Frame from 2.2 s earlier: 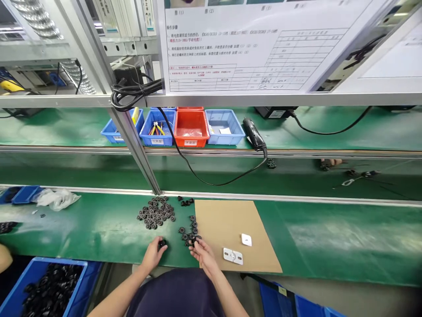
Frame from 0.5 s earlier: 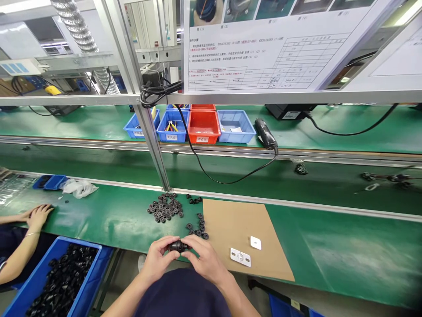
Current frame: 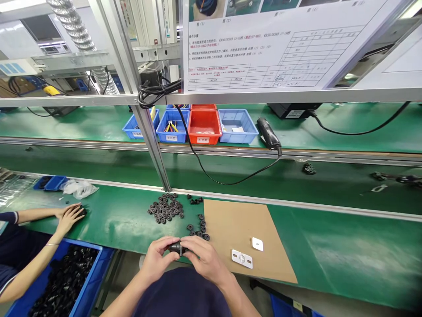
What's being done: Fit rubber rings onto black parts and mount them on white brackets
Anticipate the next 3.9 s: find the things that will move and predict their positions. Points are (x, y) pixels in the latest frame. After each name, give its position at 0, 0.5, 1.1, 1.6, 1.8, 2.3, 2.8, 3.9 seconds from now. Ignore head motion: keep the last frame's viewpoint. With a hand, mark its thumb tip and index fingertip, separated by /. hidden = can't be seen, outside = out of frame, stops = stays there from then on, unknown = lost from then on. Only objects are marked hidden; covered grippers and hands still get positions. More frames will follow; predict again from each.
black round threaded base: (175, 248) (179, 243) (179, 241) (181, 240) (181, 240) (185, 232) hidden hidden
black conical cap: (183, 248) (186, 242) (186, 242) (189, 243) (189, 242) (191, 232) hidden hidden
left hand: (180, 254)/(180, 241) (183, 248)/(184, 237) (183, 246)/(184, 235) (177, 238)/(180, 225) (179, 243)/(181, 230) (174, 239)/(179, 240) (174, 229)/(181, 214) (171, 244)/(170, 242)
right hand: (187, 251)/(179, 246) (185, 250)/(186, 241) (193, 239)/(188, 245) (190, 248)/(187, 237) (191, 249)/(187, 238) (190, 234)/(190, 230) (194, 227)/(196, 223) (207, 214)/(209, 211)

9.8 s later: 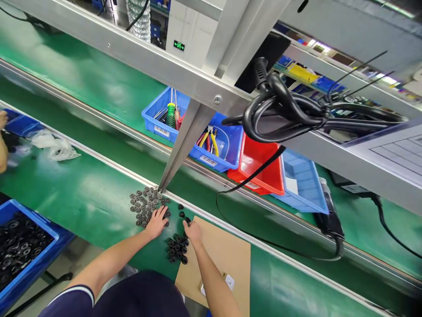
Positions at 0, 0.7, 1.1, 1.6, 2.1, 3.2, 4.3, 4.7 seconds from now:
black round threaded base: hidden (162, 243) (160, 258) (156, 268) (149, 279) (140, 294) (139, 304) (136, 306)
black conical cap: hidden (180, 233) (168, 257) (165, 270) (158, 282) (151, 297) (151, 306) (147, 309)
left hand: (164, 226)/(168, 221) (164, 247)/(166, 240) (162, 265)/(166, 251) (158, 277)/(163, 262) (152, 288)/(160, 272) (145, 302)/(150, 285) (141, 314)/(148, 298) (138, 316)/(145, 300)

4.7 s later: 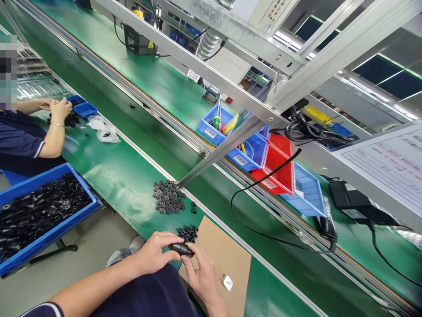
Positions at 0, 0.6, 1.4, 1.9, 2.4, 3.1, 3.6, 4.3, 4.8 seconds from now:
black round threaded base: (177, 247) (175, 248) (180, 248) (184, 257) (184, 263) (191, 255) (193, 249) hidden hidden
black conical cap: (186, 251) (183, 250) (187, 253) (192, 262) (190, 268) (200, 259) (201, 253) (189, 225) hidden
left hand: (179, 254)/(185, 244) (175, 254)/(184, 245) (179, 255)/(185, 246) (180, 262)/(189, 255) (189, 252)/(184, 268) (187, 255)/(194, 250) (188, 252)/(194, 241) (178, 217)/(185, 207) (182, 215)/(184, 211)
right hand: (185, 256)/(183, 248) (183, 255)/(179, 245) (191, 257)/(187, 246) (188, 266)/(187, 251) (195, 268)/(185, 258) (193, 263)/(195, 249) (194, 258)/(197, 245) (188, 226)/(189, 222) (192, 208)/(194, 212)

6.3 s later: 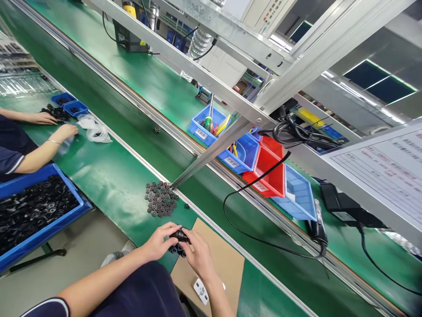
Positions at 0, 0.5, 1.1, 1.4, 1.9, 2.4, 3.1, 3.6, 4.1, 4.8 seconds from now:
black round threaded base: (178, 234) (173, 238) (173, 242) (174, 245) (176, 243) (178, 242) (193, 223) (184, 228) hidden hidden
black conical cap: (185, 238) (181, 241) (182, 244) (181, 248) (184, 246) (185, 247) (197, 226) (188, 231) hidden hidden
black conical cap: (187, 206) (187, 206) (187, 206) (187, 206) (187, 206) (187, 206) (187, 206) (187, 206) (190, 212) (196, 225)
left hand: (177, 239)/(185, 228) (174, 246)/(179, 237) (174, 247)/(181, 241) (175, 251)/(182, 243) (177, 248)/(182, 235) (175, 242)/(181, 236) (170, 228)/(174, 226) (174, 214)/(176, 205) (179, 204)/(180, 198) (187, 220)/(188, 215)
right hand: (183, 242)/(181, 230) (182, 245)/(177, 235) (181, 249)/(178, 240) (184, 247)/(180, 253) (186, 251)/(181, 240) (187, 251)/(185, 241) (193, 223)/(195, 224) (183, 228)/(186, 228) (184, 205)/(186, 208) (193, 227)/(193, 220)

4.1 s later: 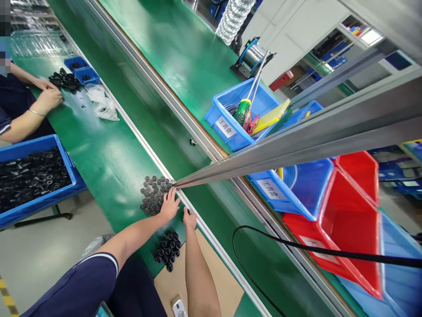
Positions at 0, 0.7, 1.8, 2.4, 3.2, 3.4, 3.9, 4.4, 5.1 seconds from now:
black round threaded base: hidden (177, 227) (161, 264) (154, 272) (119, 287) (117, 290) (121, 289) (133, 284) hidden
black conical cap: (186, 221) (189, 242) (166, 276) (158, 291) (114, 313) (110, 316) (113, 316) (130, 309) hidden
left hand: (177, 206)/(180, 199) (179, 232)/(182, 227) (160, 272)/(172, 259) (154, 284)/(166, 270) (121, 300)/(136, 286) (119, 300)/(130, 290) (118, 296)/(137, 283) (127, 292)/(145, 277) (114, 168)/(112, 156)
right hand: (184, 207)/(185, 211) (184, 243)/(187, 233) (166, 277)/(168, 260) (161, 290)/(161, 274) (128, 310)/(123, 292) (121, 308)/(129, 284) outside/(128, 295) (138, 304)/(141, 287) (149, 247)/(149, 242)

